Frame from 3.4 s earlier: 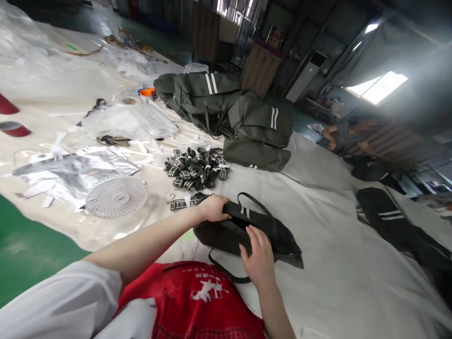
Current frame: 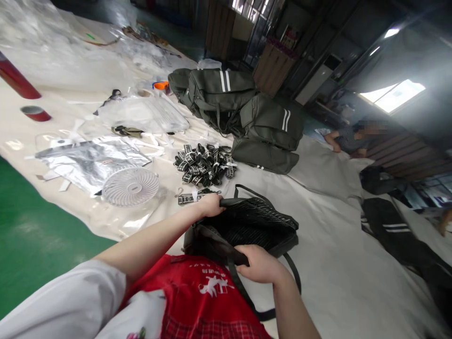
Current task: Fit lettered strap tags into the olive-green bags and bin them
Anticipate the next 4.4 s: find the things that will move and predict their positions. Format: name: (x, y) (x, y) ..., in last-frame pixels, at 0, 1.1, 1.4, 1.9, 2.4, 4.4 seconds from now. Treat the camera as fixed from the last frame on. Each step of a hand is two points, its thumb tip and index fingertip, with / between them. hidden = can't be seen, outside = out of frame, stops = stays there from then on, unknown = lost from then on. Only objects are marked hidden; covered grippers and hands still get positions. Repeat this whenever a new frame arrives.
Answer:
olive-green bag with white stripes: (242, 231) (238, 231) (243, 230) (240, 233) (240, 234) (245, 216)
black strap tag with white lettering: (194, 197) (194, 197) (194, 197) (194, 197) (194, 197) (218, 179)
left hand: (226, 211)/(223, 206) (223, 217)/(220, 219) (226, 217)/(228, 217) (225, 235)/(224, 227) (222, 224)/(225, 224) (215, 188)/(213, 184)
right hand: (240, 268)/(232, 261) (234, 220)/(235, 224) (232, 223)/(233, 224) (236, 220)/(236, 221) (234, 214)/(235, 216) (233, 214)/(227, 218)

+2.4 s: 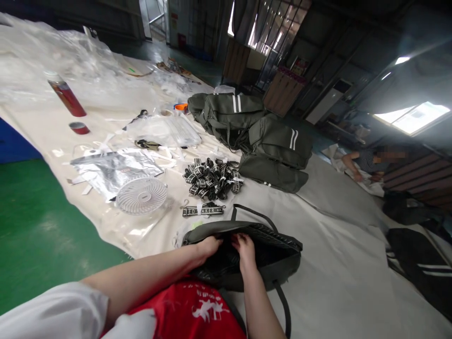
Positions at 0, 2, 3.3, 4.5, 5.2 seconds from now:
olive-green bag with white stripes: (242, 254) (248, 234) (247, 254) (247, 251) (247, 249)
black strap tag with white lettering: (203, 210) (222, 195) (217, 266) stops
left hand: (224, 241)/(226, 241) (220, 202)/(218, 197) (226, 249)/(224, 252) (222, 238)/(221, 243) (222, 239)/(223, 242)
right hand: (237, 232)/(238, 234) (236, 231)/(229, 235) (231, 241)/(227, 246) (230, 250)/(233, 258) (225, 246)/(223, 255)

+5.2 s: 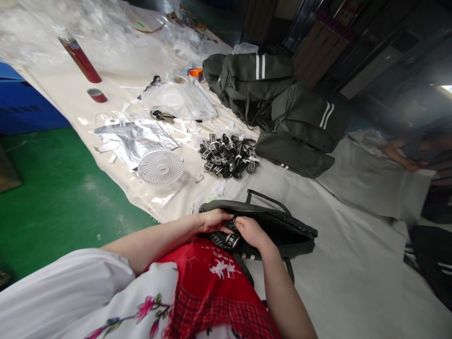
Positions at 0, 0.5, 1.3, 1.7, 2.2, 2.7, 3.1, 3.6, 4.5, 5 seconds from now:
black strap tag with white lettering: (227, 237) (228, 236) (228, 237) (229, 235) (231, 234) (235, 235) (238, 232) (243, 231) (245, 236) hidden
left hand: (236, 217)/(237, 220) (235, 215)/(237, 217) (235, 215)/(237, 218) (234, 215)/(237, 218) (233, 221)/(232, 222) (231, 228)/(227, 231) (234, 225)/(229, 231) (247, 218)/(242, 226) (244, 225)/(241, 228) (241, 225)/(241, 229)
right hand: (238, 223)/(236, 230) (241, 224)/(237, 229) (244, 224)/(241, 230) (238, 225)/(234, 231) (232, 221)/(232, 228) (235, 222)/(236, 229) (248, 218)/(242, 212) (250, 221)/(243, 220) (247, 226)/(241, 223) (243, 230)/(239, 228)

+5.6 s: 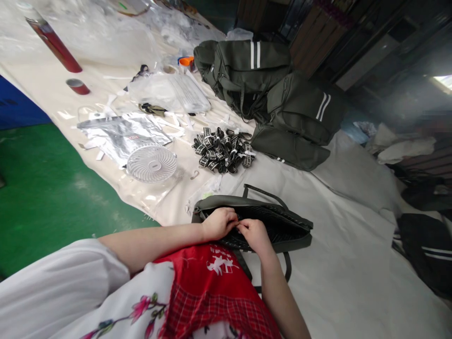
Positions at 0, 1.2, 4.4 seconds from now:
left hand: (238, 223)/(235, 228) (215, 241)/(223, 231) (173, 221)/(182, 216)
right hand: (239, 226)/(235, 229) (235, 221)/(235, 220) (197, 228)/(201, 237)

